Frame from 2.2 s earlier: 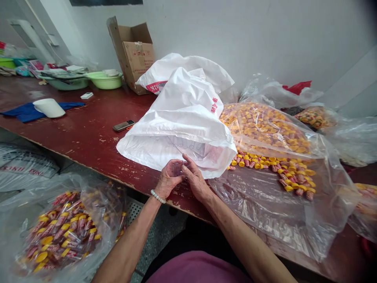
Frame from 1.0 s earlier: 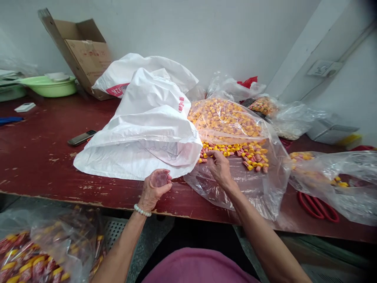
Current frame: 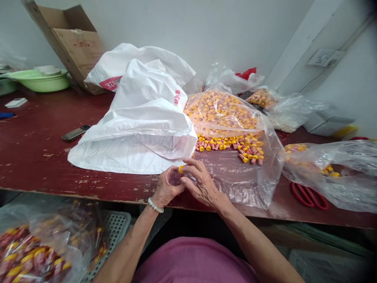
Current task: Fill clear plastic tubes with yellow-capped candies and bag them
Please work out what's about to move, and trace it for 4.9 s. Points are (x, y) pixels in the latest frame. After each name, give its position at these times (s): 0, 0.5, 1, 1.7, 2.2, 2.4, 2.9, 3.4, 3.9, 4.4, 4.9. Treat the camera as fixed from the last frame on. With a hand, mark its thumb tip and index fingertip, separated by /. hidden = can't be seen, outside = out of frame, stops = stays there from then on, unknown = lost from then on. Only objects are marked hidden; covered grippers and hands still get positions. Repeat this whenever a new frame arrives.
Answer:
yellow-capped candy: hidden hidden hidden (178, 175) (179, 176) (179, 176) (184, 182) (182, 178) (182, 179) (183, 181) hidden
right hand: (184, 178)/(180, 172) (181, 186)/(178, 175) (211, 144)/(208, 141) (179, 186)/(176, 178) (198, 148)/(200, 146) (203, 147)/(203, 146) (186, 174)/(181, 163) (203, 157)/(193, 154) (200, 155)/(198, 154) (183, 173)/(178, 170) (186, 174)/(177, 169)

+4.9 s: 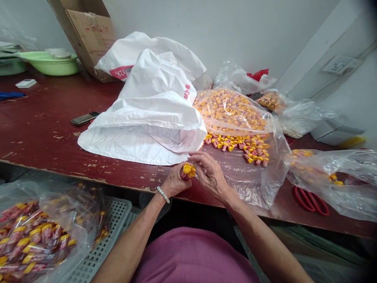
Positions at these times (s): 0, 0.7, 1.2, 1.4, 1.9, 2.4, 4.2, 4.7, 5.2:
bunch of clear plastic tubes: (186, 171) (177, 175) (170, 181) (169, 182) (140, 196) (2, 245) hidden hidden hidden
left hand: (188, 180)/(192, 170) (187, 189)/(189, 178) (183, 190)/(183, 179) (179, 191)/(180, 179) (147, 199)/(149, 185) (20, 225)/(21, 217) (54, 222)/(33, 232) (49, 214)/(28, 214) (145, 158)/(153, 146)
right hand: (195, 166)/(187, 161) (175, 200)/(171, 167) unknown

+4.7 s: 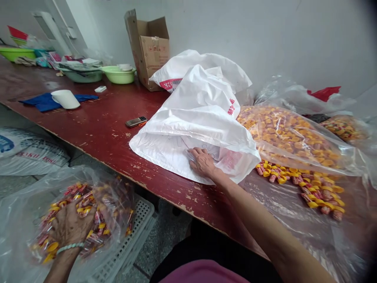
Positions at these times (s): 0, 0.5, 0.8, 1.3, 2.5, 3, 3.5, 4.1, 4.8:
bunch of clear plastic tubes: hidden hidden hidden (193, 165) (191, 170) (190, 168) (200, 170) (207, 177) (211, 182)
left hand: (100, 203)/(87, 198) (186, 172)/(196, 161) (191, 167)/(201, 156) (193, 170)/(199, 163) (201, 172)/(199, 164) (196, 168)/(194, 156) (215, 179)/(207, 165) (220, 186)/(213, 172) (223, 191)/(217, 178)
right hand: (192, 161)/(189, 151) (199, 166)/(199, 154) (212, 166)/(211, 155) (217, 179)/(216, 169) (208, 169)/(206, 155) (209, 165)/(209, 159) (231, 187)/(228, 177) (296, 185)/(304, 180) (282, 199)/(282, 193)

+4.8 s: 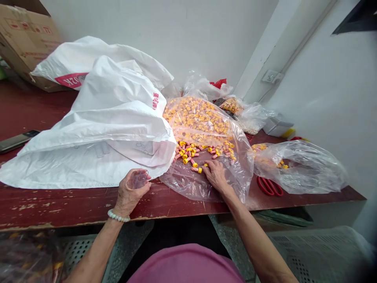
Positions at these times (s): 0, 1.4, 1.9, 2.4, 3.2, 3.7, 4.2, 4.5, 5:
bunch of clear plastic tubes: (138, 180) (149, 187) (159, 188) (160, 188) (160, 188) (166, 190) (162, 188) (159, 185) (166, 186)
yellow-capped candy: (205, 166) (155, 181) (161, 183) (167, 186) (166, 186) (167, 186) (168, 187) (165, 183) hidden
yellow-capped candy: hidden (196, 166) (164, 184) (167, 183) (166, 182) (167, 182) (169, 182) (165, 179) hidden
yellow-capped candy: hidden hidden (196, 169) (196, 169) (200, 172) (168, 185) (161, 183) (158, 179) hidden
yellow-capped candy: hidden hidden hidden hidden hidden hidden hidden (188, 157) (166, 187)
left hand: (152, 182)/(145, 173) (160, 194)/(157, 183) (163, 196)/(166, 185) (163, 196)/(166, 185) (161, 194)/(165, 183) (164, 196)/(169, 182) (162, 194)/(167, 182) (162, 192)/(163, 182) (166, 191)/(166, 183)
right hand: (203, 166)/(203, 162) (195, 168)/(194, 167) (171, 188)/(165, 188) (175, 185)/(166, 181) (194, 169)/(192, 165) (169, 187)/(165, 179) (185, 169)/(176, 167) (189, 161)/(187, 160) (166, 181)/(163, 182)

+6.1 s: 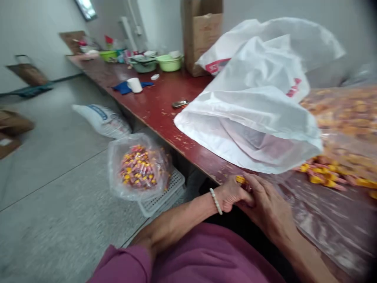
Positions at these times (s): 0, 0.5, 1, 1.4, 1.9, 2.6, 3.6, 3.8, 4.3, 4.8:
bunch of clear plastic tubes: hidden hidden hidden hidden hidden (217, 137) (217, 140) (218, 141) (233, 150) (254, 164)
left hand: (258, 204)/(252, 194) (141, 151)/(141, 152) (136, 152)/(126, 155) (177, 132)/(177, 126) unknown
right hand: (234, 195)/(239, 173) (240, 196)/(236, 182) (240, 180)/(233, 173) (246, 136)/(247, 127) (241, 151)/(239, 142) (243, 145)/(241, 138) (247, 133)/(243, 129) (240, 137)/(239, 131) (242, 168)/(239, 150) (330, 182)/(322, 174)

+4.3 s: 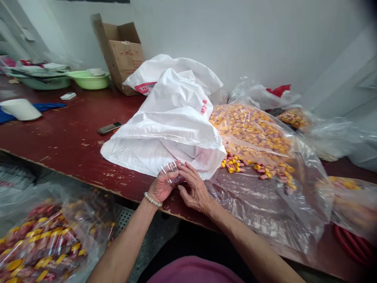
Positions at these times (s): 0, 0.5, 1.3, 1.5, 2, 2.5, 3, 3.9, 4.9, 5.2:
bunch of clear plastic tubes: (171, 173) (192, 179) (196, 184) (196, 184) (197, 183) (197, 185) stops
yellow-capped candy: hidden hidden hidden hidden hidden (211, 185) (202, 184) stops
yellow-capped candy: hidden hidden hidden hidden hidden hidden hidden (205, 177) (196, 183) (196, 185)
yellow-capped candy: hidden hidden hidden hidden hidden hidden hidden hidden (227, 168) (208, 181)
left hand: (178, 173)/(179, 163) (203, 189)/(200, 175) (203, 193)/(205, 184) (204, 193)/(204, 183) (202, 193)/(205, 184) (203, 194)/(205, 185) (201, 193)/(204, 183) (206, 193)/(206, 182) (201, 194)/(204, 182) (203, 194)/(205, 184)
right hand: (182, 188)/(175, 173) (240, 170)/(236, 166) (209, 186)/(204, 181) (210, 187)/(203, 181) (232, 169)/(232, 166) (213, 190)/(208, 178) (226, 178)/(216, 173) (206, 182)/(206, 178) (228, 169)/(226, 168) (213, 182)/(208, 176)

